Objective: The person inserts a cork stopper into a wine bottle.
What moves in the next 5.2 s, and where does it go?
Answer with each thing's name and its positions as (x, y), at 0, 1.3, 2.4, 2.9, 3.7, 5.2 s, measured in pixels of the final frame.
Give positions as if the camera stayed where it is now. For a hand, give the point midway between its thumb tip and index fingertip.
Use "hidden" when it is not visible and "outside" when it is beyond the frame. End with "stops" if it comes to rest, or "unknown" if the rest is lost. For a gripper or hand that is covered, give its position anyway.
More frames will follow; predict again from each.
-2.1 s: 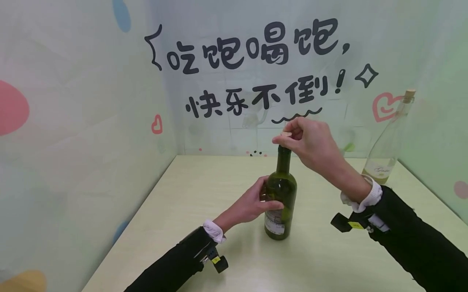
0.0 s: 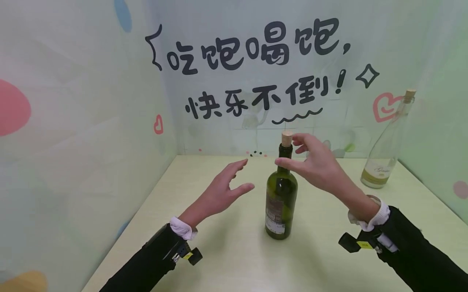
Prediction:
dark green wine bottle: (281, 196) (281, 196) (300, 187) (312, 181) (334, 168) (350, 152)
tan cork stopper: (287, 139) (287, 139) (309, 132) (323, 127) (348, 115) (365, 104)
left hand: (247, 171) (200, 173) (187, 178) unknown
right hand: (279, 149) (272, 178) (293, 175) (305, 169) (328, 154) (345, 140)

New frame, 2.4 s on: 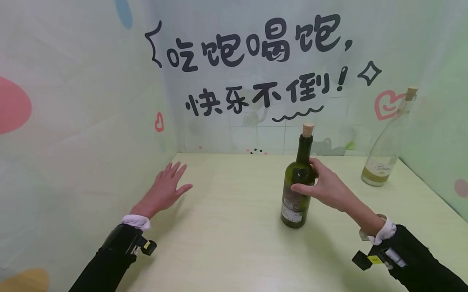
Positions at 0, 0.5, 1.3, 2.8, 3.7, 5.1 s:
dark green wine bottle: (298, 185) (311, 179) (333, 165) (350, 150) (352, 145) (352, 143)
tan cork stopper: (308, 130) (322, 125) (348, 113) (366, 102) (368, 97) (368, 96)
right hand: (291, 172) (304, 167) (327, 152) (346, 138) (346, 134) (348, 132)

